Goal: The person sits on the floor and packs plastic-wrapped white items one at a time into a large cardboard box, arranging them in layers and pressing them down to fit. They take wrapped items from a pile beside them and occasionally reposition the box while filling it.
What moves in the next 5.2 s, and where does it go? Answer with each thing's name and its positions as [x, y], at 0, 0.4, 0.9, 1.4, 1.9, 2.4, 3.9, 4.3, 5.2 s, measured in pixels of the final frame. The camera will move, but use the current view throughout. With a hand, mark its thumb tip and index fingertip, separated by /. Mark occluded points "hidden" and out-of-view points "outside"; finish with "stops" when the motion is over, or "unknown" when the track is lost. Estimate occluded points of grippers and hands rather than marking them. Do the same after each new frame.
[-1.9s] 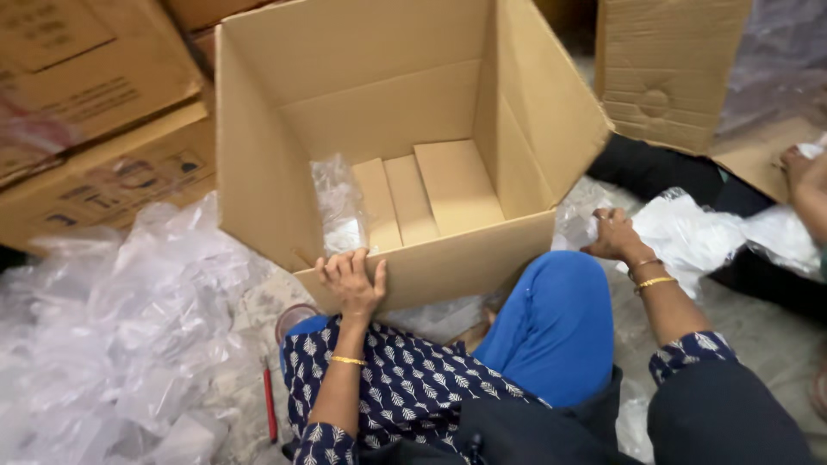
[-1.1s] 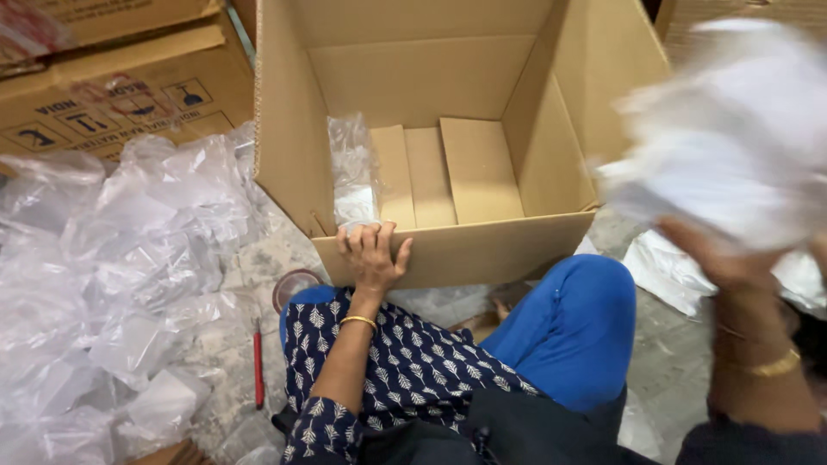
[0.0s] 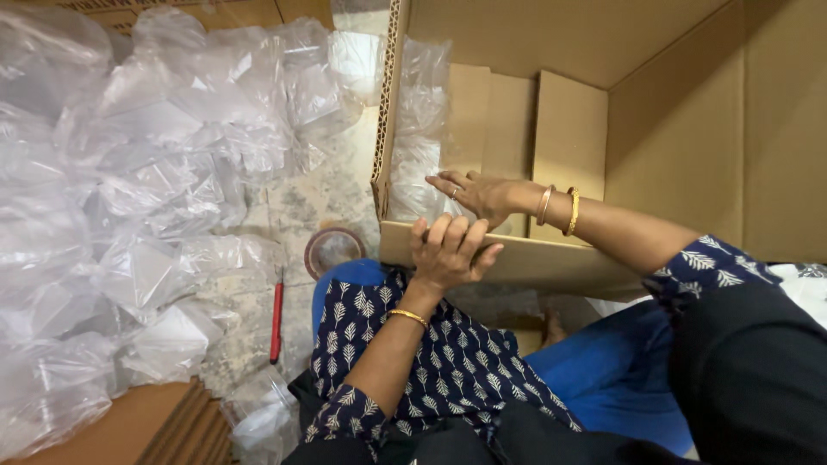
large open cardboard box: [549, 123] [552, 113] [545, 115] [581, 99] [604, 103] [601, 112] [569, 124] stops
plastic-wrapped white item: [463, 209] [469, 199] [463, 180] [480, 177] stops
plastic-wrapped white item: [230, 261] [230, 261] [230, 261] [230, 261] [222, 203] [236, 235] [477, 114] stops
plastic-wrapped white item: hidden hidden hidden hidden hidden [183, 56] [206, 64] [245, 4] [477, 55]
left hand: [499, 243]/[482, 219] [504, 244]/[484, 220] [498, 238]/[480, 215] [462, 230]/[447, 221] [276, 217]/[242, 193] [257, 240]/[209, 224] [233, 103]/[213, 27] [305, 37]/outside [330, 82]/[316, 39]
right hand: [486, 227]/[431, 177] [490, 217]/[461, 172] [447, 178]/[442, 133] [470, 220]/[471, 202] [510, 224]/[516, 217] [494, 230]/[500, 215] [475, 139]/[473, 99] [500, 84]/[527, 13] [462, 77]/[476, 39]

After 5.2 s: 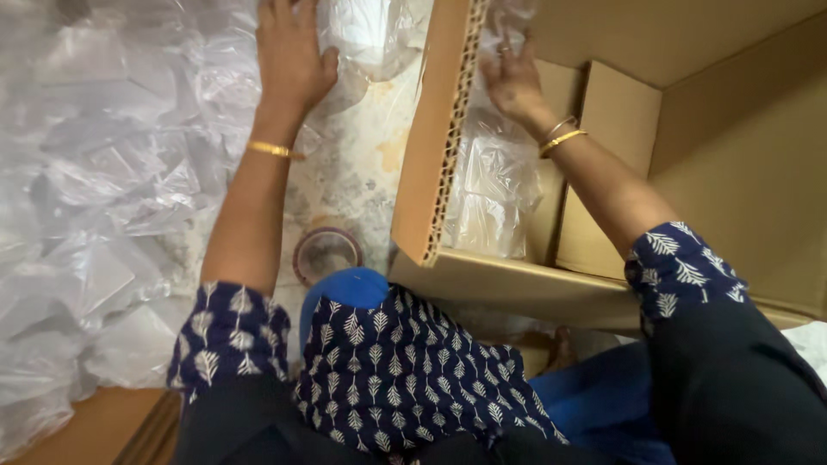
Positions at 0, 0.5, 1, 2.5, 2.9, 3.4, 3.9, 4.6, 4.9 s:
large open cardboard box: [607, 155] [607, 155] [607, 155] [607, 155] [607, 155] [607, 155] [607, 155] [637, 158] [681, 194]
plastic-wrapped white item: [507, 32] [558, 32] hidden [510, 93] stops
brown tape roll: [328, 256] [328, 256] hidden [340, 220] [300, 250] [284, 280] [300, 284] [283, 328] [283, 328]
plastic-wrapped white item: hidden hidden hidden [92, 272] [92, 272] [92, 272] [92, 272] [92, 272] [116, 250]
right hand: [485, 54]/[505, 9] [536, 34]/outside [510, 84]/[516, 38] [556, 210]/[538, 170] [542, 215]/[519, 184] [523, 176]/[520, 175] [506, 204]/[509, 156] [520, 260]/[519, 236] [500, 274]/[502, 243]

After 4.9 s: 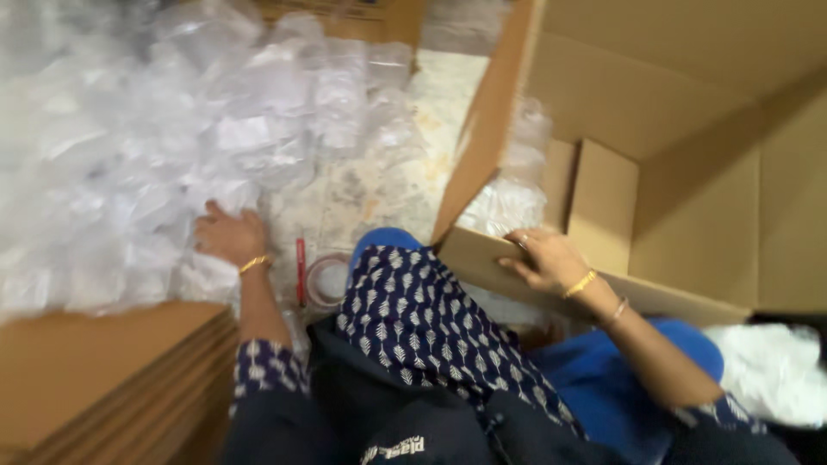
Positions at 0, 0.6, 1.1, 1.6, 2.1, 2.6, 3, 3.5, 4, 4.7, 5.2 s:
large open cardboard box: [620, 168] [598, 151] [565, 126] stops
plastic-wrapped white item: [230, 196] [255, 195] [538, 142] [498, 216] [509, 186] [522, 162] [494, 189] [518, 167] stops
plastic-wrapped white item: hidden hidden hidden hidden hidden hidden hidden hidden [309, 151] [313, 148] [262, 238]
left hand: [249, 208]/[205, 202] [268, 208]/[223, 182] [488, 206]/[499, 153] [482, 227]/[499, 209] [497, 206]/[521, 167] [511, 169]/[523, 147] [494, 197]/[487, 195] [510, 196]/[531, 180] [339, 201]/[343, 138] [341, 185]/[331, 146] [211, 245]/[200, 224]
right hand: [506, 262]/[509, 240] [445, 218]/[450, 197] [514, 175]/[521, 117] [499, 223]/[496, 220] [525, 171]/[525, 167] [502, 172]/[543, 151] [494, 194]/[504, 191] [520, 175]/[526, 157] [428, 220]/[417, 205] [388, 239]/[385, 207] [337, 250]/[322, 215]

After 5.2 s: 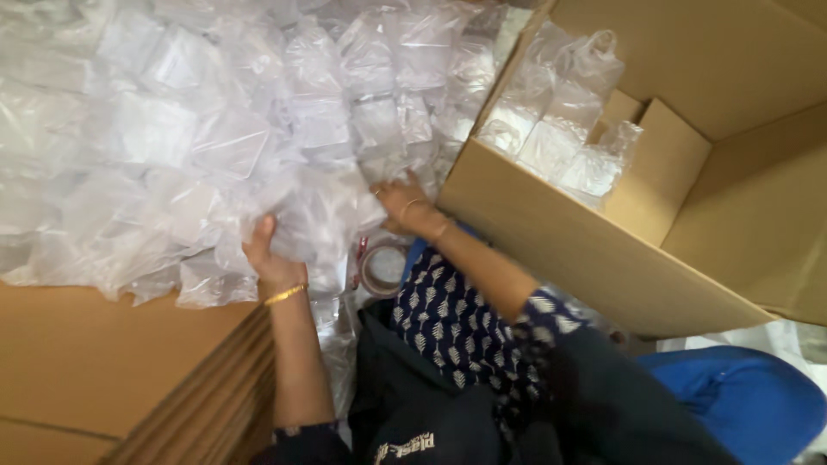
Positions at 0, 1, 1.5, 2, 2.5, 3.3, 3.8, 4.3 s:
plastic-wrapped white item: [317, 213] [690, 82] [597, 135] [600, 118] [608, 114] [627, 107] stops
plastic-wrapped white item: hidden hidden hidden hidden hidden [324, 233] [326, 257] [327, 269]
left hand: [271, 222]/[259, 197] [693, 75]/[687, 32] [583, 109]/[597, 88] [579, 117]/[605, 87] [656, 109]/[703, 83] [348, 249]/[321, 222] [349, 291]/[331, 250] [356, 281]/[297, 246]
right hand: [386, 226]/[372, 189] [713, 69]/[708, 48] [568, 178]/[592, 114] [583, 135]/[600, 97] [569, 149]/[593, 106] [379, 273]/[358, 237] [383, 223]/[382, 183] [402, 223]/[392, 188]

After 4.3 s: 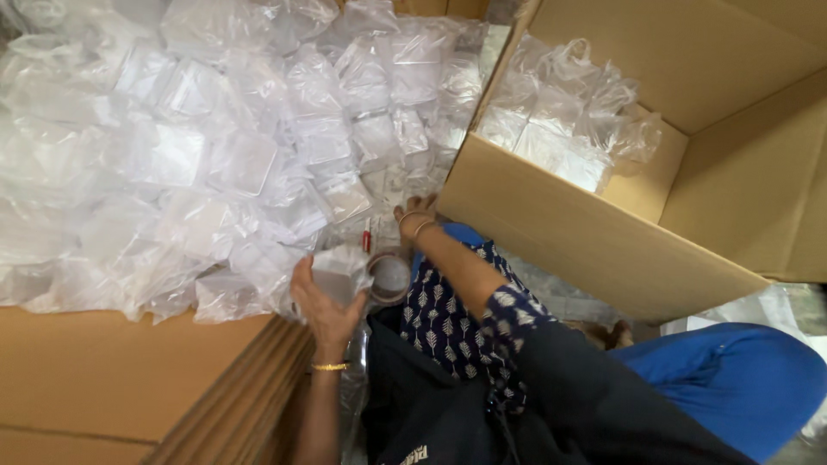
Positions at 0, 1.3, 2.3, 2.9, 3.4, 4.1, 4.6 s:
plastic-wrapped white item: [336, 278] [356, 234] [464, 266] [674, 164] [603, 223] [611, 210] [648, 175]
left hand: [363, 289]/[306, 257] [355, 241]/[318, 218] [423, 273]/[412, 231] [636, 183]/[629, 148] [574, 229]/[597, 201] [584, 209]/[573, 183] [353, 175]/[337, 162]
right hand: [403, 232]/[392, 200] [402, 270]/[377, 228] [459, 317]/[449, 261] [652, 172]/[643, 154] [574, 249]/[585, 195] [586, 230]/[583, 176] [532, 241]/[544, 201]

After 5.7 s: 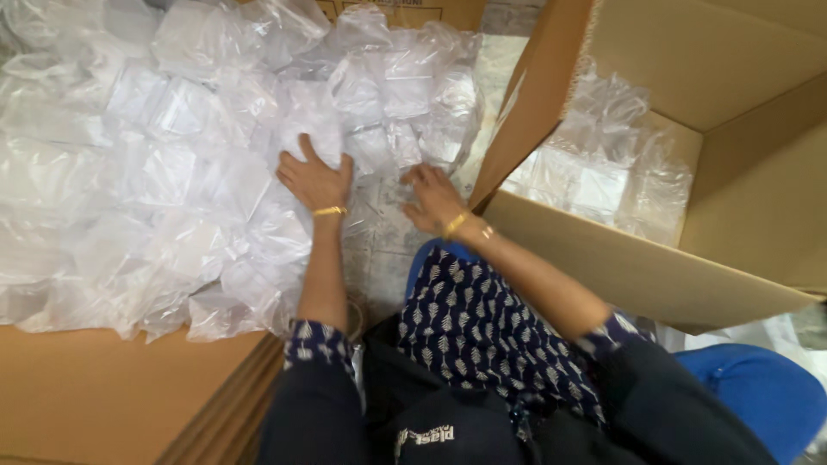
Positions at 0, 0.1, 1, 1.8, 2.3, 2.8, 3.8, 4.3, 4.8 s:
plastic-wrapped white item: [310, 132] [315, 147] [340, 191] [329, 173] [331, 186] [427, 224] [688, 211] [610, 175] [638, 183]
plastic-wrapped white item: [401, 145] [401, 145] [410, 162] [393, 185] [389, 187] [523, 253] [763, 123] [784, 124] [755, 138]
left hand: [348, 152]/[298, 131] [354, 167]/[307, 145] [362, 222]/[337, 203] [341, 182]/[310, 172] [340, 197]/[329, 189] [450, 296]/[401, 213] [675, 227]/[711, 182] [620, 162]/[650, 146] [660, 172]/[735, 115]
right hand: [401, 206]/[399, 179] [390, 186]/[389, 152] [435, 145]/[435, 142] [401, 179]/[396, 181] [395, 188]/[388, 189] [532, 261]/[509, 238] [791, 119]/[769, 115] [738, 134]/[777, 120] [724, 134]/[733, 116]

